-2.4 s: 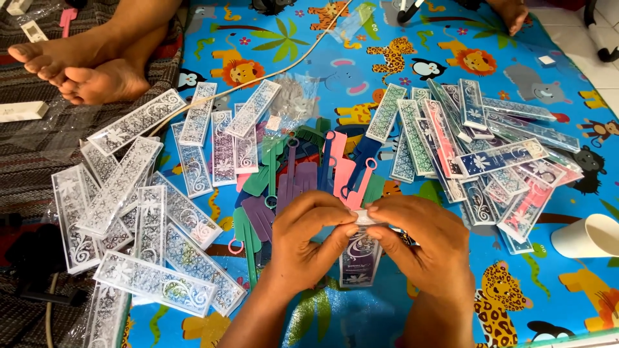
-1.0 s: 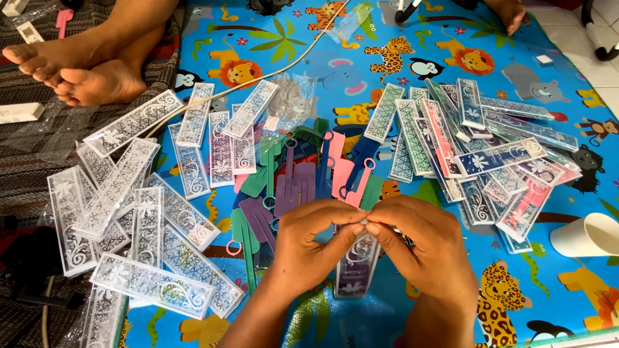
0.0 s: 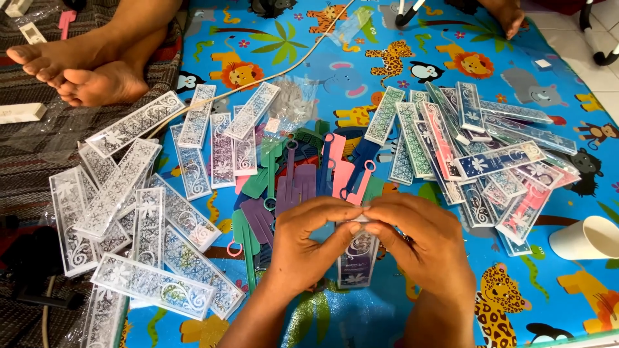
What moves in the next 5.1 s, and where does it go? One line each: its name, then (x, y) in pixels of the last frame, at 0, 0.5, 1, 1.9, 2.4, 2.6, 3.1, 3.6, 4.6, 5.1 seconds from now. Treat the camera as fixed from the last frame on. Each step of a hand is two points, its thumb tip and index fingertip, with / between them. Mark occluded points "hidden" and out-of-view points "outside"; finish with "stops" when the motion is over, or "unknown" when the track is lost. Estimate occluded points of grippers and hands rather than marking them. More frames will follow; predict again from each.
clear patterned box with purple comb: (358, 255) (345, 231) (343, 232) (325, 217) (338, 260) (341, 258) (340, 255) (343, 259) (343, 246) (344, 246)
left hand: (357, 223)/(359, 209) (331, 211)/(329, 200) (335, 213)/(336, 200) (276, 180)/(233, 183) (343, 216)/(350, 215) (348, 217)/(351, 213) (345, 217)/(347, 207) (346, 218)/(350, 207) (332, 210)/(336, 196) (334, 212)/(340, 199)
right hand: (375, 225)/(372, 209) (383, 260)/(379, 271) (377, 333)/(371, 306) (248, 266)/(245, 209) (350, 231)/(330, 207) (357, 226)/(343, 200) (356, 226)/(345, 198) (358, 222)/(347, 199) outside unknown

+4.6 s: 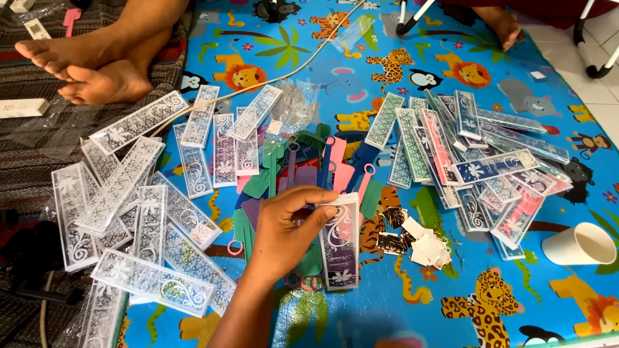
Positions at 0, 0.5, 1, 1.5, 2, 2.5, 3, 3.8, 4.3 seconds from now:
clear patterned box with purple comb: (340, 243) (343, 243) (343, 245) (337, 251) (340, 257) (344, 262) (341, 239) (339, 251) (345, 271)
left hand: (330, 207)/(335, 194) (332, 209)/(339, 196) (338, 212)/(342, 200) (337, 215)/(340, 203) (343, 212)/(346, 207) (348, 221)/(350, 213) (341, 208)/(344, 205) (343, 219)/(342, 215) (344, 215)/(346, 212)

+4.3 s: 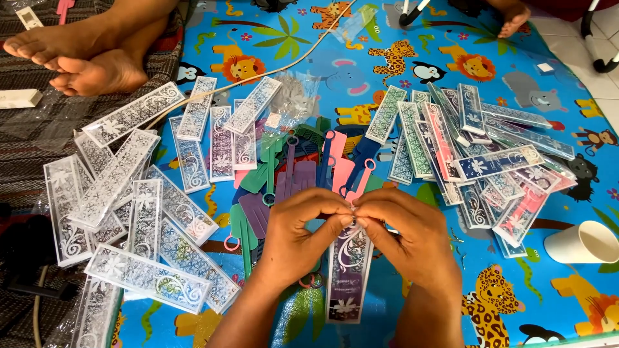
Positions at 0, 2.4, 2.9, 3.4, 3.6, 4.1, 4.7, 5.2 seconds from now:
clear patterned box with purple comb: (349, 272) (483, 181) (483, 181) (483, 181) (471, 172) (506, 162) stops
clear patterned box for navy comb: hidden hidden hidden hidden hidden (466, 172) (342, 214) (365, 210)
navy blue plastic comb: hidden hidden hidden hidden hidden hidden (344, 215) (367, 211)
right hand: (361, 218)/(356, 213) (325, 327)/(344, 346) outside (440, 226)/(442, 227) (472, 204)/(497, 179) (439, 201)/(452, 189) (395, 217)/(386, 208) (417, 206)/(416, 199)

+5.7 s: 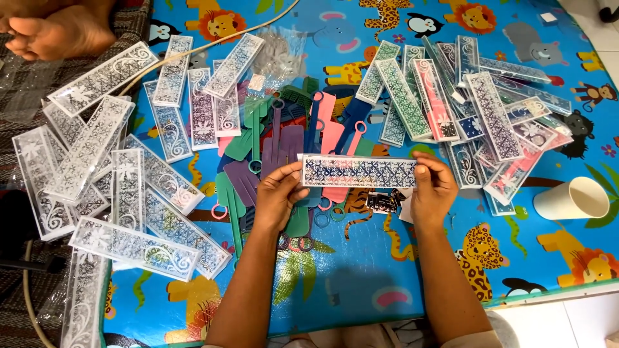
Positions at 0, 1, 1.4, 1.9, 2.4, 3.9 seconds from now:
clear patterned box for navy comb: (359, 172) (371, 179) (416, 166) (413, 166) (374, 180) (291, 206)
navy blue plastic comb: (361, 173) (371, 180) (312, 160) (314, 162) (374, 181) (292, 208)
left hand: (298, 175)/(299, 165) (300, 179)/(308, 187) (243, 159)/(252, 170) (255, 160)/(263, 170) (311, 183)/(311, 186) (263, 166)/(294, 154)
right hand: (419, 163)/(419, 158) (433, 163)/(442, 154) (495, 164)/(487, 161) (480, 158)/(477, 158) (441, 160)/(436, 160) (302, 292)/(292, 260)

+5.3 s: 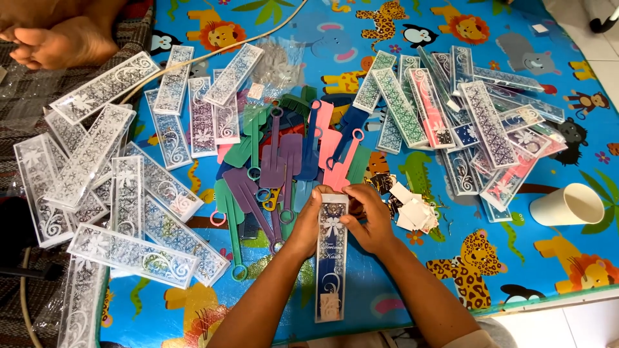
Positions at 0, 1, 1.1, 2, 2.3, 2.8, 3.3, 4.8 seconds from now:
left hand: (315, 192)/(333, 196) (317, 191)/(329, 196) (316, 190)/(329, 196) (327, 194)/(330, 205) (330, 195)/(330, 207) (330, 195)/(332, 205) (329, 197)/(336, 203) (337, 201)/(334, 205)
right hand: (342, 215)/(346, 187) (339, 209)/(346, 195) (339, 210)/(347, 194) (340, 209)/(346, 199) (343, 210)/(345, 203) (344, 211)/(345, 204) (347, 208)/(346, 206) (346, 205)/(349, 198)

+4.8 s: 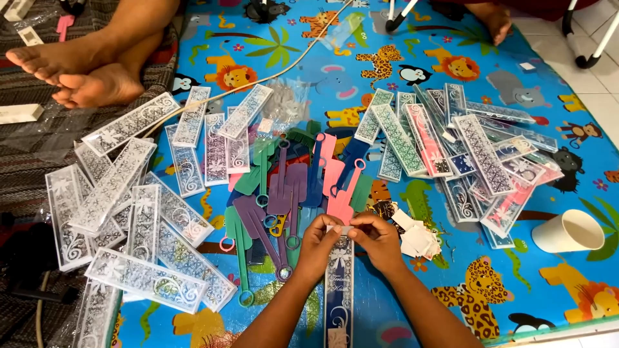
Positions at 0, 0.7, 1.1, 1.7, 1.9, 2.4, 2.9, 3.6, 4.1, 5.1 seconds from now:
clear patterned box for navy comb: (339, 287) (339, 289) (339, 288) (341, 291) (341, 292) (343, 293) (308, 238) (421, 128) stops
navy blue plastic comb: (339, 289) (339, 291) (339, 290) (341, 292) (341, 294) (343, 295) (308, 240) (421, 128) stops
left hand: (340, 226)/(337, 230) (343, 228)/(339, 231) (337, 225)/(333, 229) (339, 227)/(331, 208) (343, 230)/(340, 216) (344, 230)/(338, 225) (261, 199)/(250, 193) (265, 200)/(260, 189) (265, 201)/(268, 191) (320, 223)/(312, 206)
right hand: (349, 231)/(351, 223) (354, 227)/(352, 222) (345, 230)/(342, 228) (346, 226)/(342, 233) (349, 230)/(347, 237) (348, 231)/(345, 237) (340, 278)/(333, 243) (361, 230)/(357, 224) (332, 247)/(324, 247) (319, 261)/(322, 236)

